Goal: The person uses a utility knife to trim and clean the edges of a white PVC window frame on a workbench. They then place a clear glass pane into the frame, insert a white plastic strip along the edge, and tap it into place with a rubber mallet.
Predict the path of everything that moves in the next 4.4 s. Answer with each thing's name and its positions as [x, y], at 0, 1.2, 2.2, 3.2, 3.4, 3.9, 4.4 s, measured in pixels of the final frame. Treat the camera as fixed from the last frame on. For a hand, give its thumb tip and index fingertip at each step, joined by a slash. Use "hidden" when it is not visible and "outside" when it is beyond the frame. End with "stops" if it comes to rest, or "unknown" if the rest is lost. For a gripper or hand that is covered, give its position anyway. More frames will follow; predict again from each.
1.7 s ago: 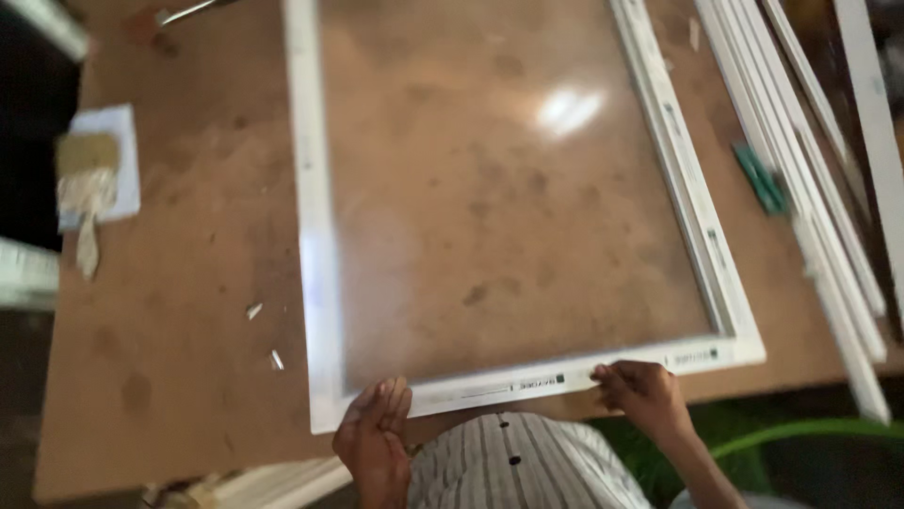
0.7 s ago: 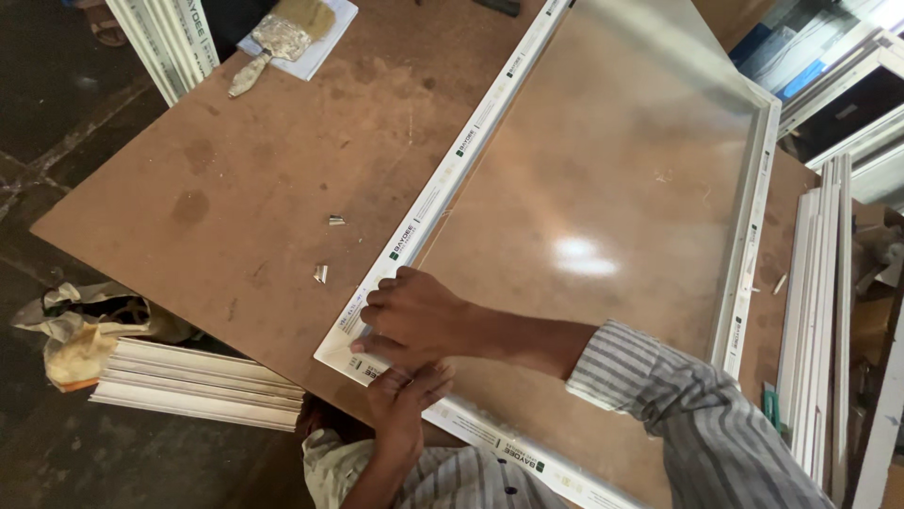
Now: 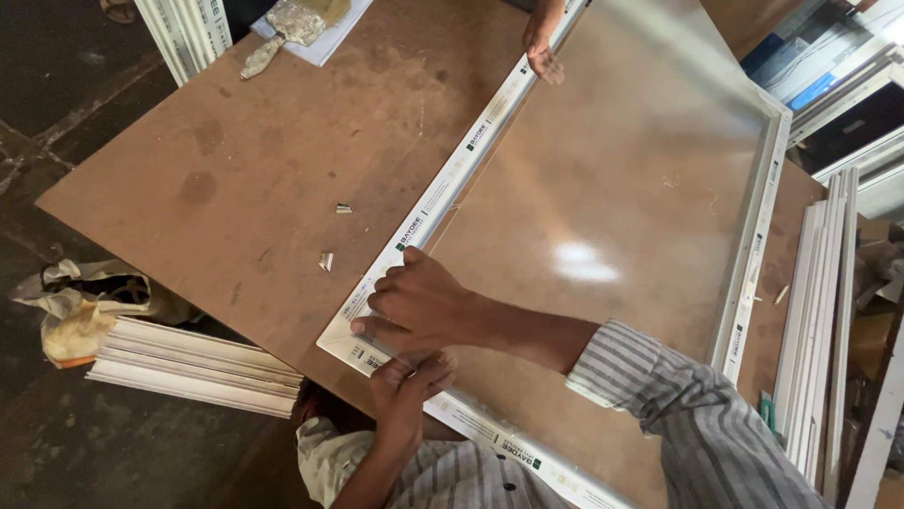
white plastic glazing strip: hidden hidden hidden [796, 412] [796, 412] [796, 412] [766, 356]
left hand: [439, 361]/[440, 356] [130, 407]/[74, 395] [196, 361]/[164, 336] [303, 241]/[289, 221] [304, 239]/[290, 217] [285, 248]/[269, 224] [281, 275]/[266, 249]

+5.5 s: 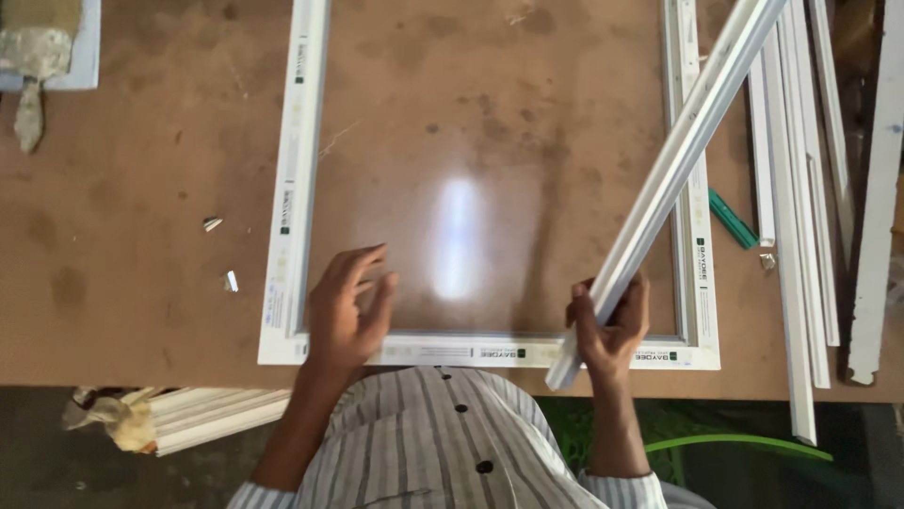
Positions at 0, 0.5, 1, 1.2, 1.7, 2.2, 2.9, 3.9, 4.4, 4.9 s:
white plastic glazing strip: [681, 158] [451, 184] [460, 229] [476, 275] [490, 313] [501, 307] [517, 307] [499, 330] [495, 335] [492, 335]
left hand: [397, 276]/[385, 242] [495, 253]/[498, 226] [432, 279]/[402, 269] [450, 312]/[420, 293] [478, 337]/[453, 319] [487, 319]/[482, 295] [515, 314]/[502, 296] [449, 353]/[441, 334] stops
right hand: [580, 287]/[603, 276] [418, 312]/[408, 278] [763, 272]/[811, 261] [684, 285]/[738, 243] [615, 332]/[612, 307] [634, 312]/[622, 288] [649, 299]/[637, 272] [575, 356]/[572, 334] stops

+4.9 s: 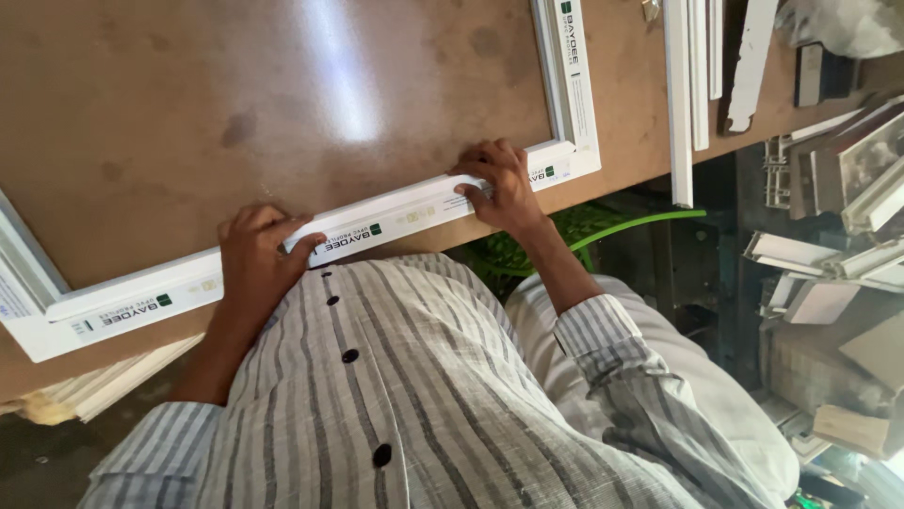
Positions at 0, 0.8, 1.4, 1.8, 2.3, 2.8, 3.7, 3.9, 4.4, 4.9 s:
white plastic glazing strip: [339, 219] [336, 218] [336, 219] [341, 213] [342, 213] [331, 214] [362, 205] [366, 202] [358, 193] [330, 231]
left hand: [322, 238]/[307, 220] [320, 236]/[305, 222] [325, 238]/[307, 221] [323, 234]/[305, 213] [357, 243]/[345, 195] [392, 214]/[400, 180] [439, 200]/[445, 165] [441, 194]/[446, 164] [443, 186]/[433, 150] [387, 150]/[361, 109]
right hand: [461, 191]/[454, 174] [461, 192]/[457, 173] [460, 198]/[456, 173] [466, 208]/[447, 163] [459, 200]/[438, 164] [449, 202]/[433, 163] [489, 187]/[477, 148] [489, 187]/[474, 154] [475, 25]/outside outside

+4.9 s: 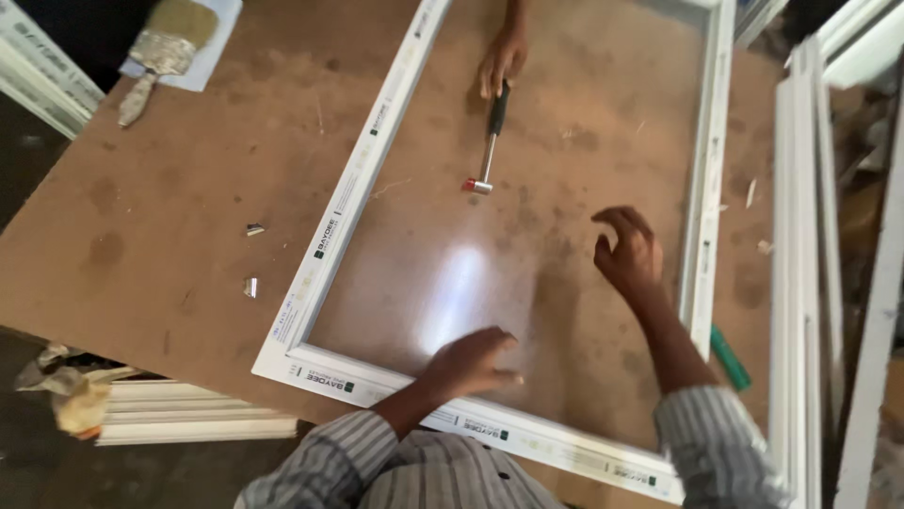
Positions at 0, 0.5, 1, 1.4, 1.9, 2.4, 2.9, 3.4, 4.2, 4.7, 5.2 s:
white plastic glazing strip: [473, 409] [473, 409] [473, 409] [465, 405] [464, 405] [464, 405] [458, 407] [457, 404] [453, 404] [447, 404] [442, 398]
small red-tipped mallet with black handle: [494, 130] [494, 130] [512, 134] [595, 262] [779, 429] [752, 505] [812, 469] [831, 457] outside outside outside
left hand: [515, 382]/[510, 345] [453, 382]/[442, 358] [466, 389]/[461, 363] [471, 416]/[466, 392] [546, 485]/[581, 428] [541, 459]/[559, 432] [546, 457]/[563, 439] [551, 462]/[564, 440] [550, 472]/[571, 443] [554, 472]/[572, 446] [506, 444]/[519, 428]
right hand: [607, 236]/[598, 216] [543, 172]/[519, 136] [546, 195]/[540, 176] [583, 302]/[595, 292] [744, 450]/[744, 455] outside [783, 484]/[788, 464] [796, 484]/[797, 471] outside outside outside

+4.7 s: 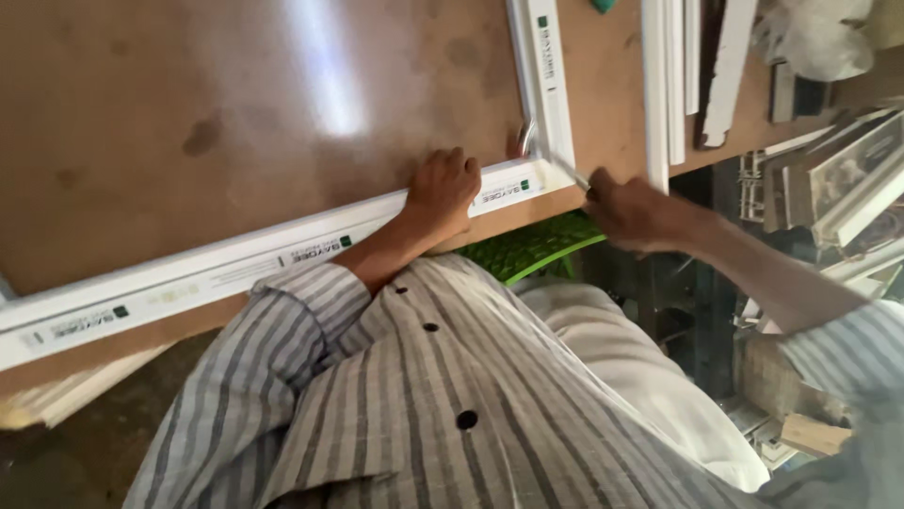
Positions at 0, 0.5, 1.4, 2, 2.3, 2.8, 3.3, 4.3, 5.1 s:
white plastic glazing strip: [297, 232] [280, 235] [284, 233] [271, 244] [276, 243] [166, 304] [205, 279] [73, 349] [32, 385]
small red-tipped mallet with black handle: [583, 185] [582, 199] [566, 141] [531, 220] [524, 220] [520, 132] [499, 225] [379, 156] [286, 147]
left hand: [458, 209]/[464, 177] [399, 216]/[402, 194] [405, 208]/[399, 183] [290, 245]/[276, 223] [304, 207]/[290, 194] [230, 273]/[179, 243] [253, 254]/[232, 231] [193, 263]/[167, 249] [185, 253]/[151, 237]
right hand: [623, 177]/[625, 163] [607, 199]/[616, 190] [599, 181]/[599, 150] [561, 211]/[560, 190] [545, 234]/[550, 210] [526, 214]/[516, 190] [546, 199]/[554, 173] [391, 231]/[399, 226] [310, 215]/[324, 208]

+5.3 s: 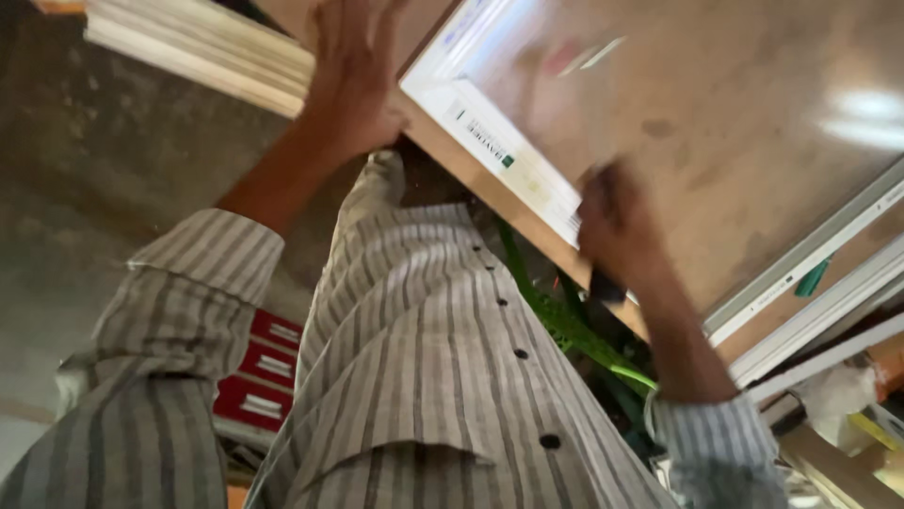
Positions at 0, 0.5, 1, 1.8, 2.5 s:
small red-tipped mallet with black handle: [603, 163] [688, 82] [698, 109] [646, 214] [788, 183]
left hand: [408, 114]/[406, 6] [382, 111]/[304, 10] [353, 115]/[268, 25] [331, 127]/[260, 50] [342, 128]/[284, 61]
right hand: [590, 174]/[592, 184] [662, 135]/[649, 129] [653, 157]/[660, 166] [635, 252]/[641, 257] [726, 207]/[727, 213]

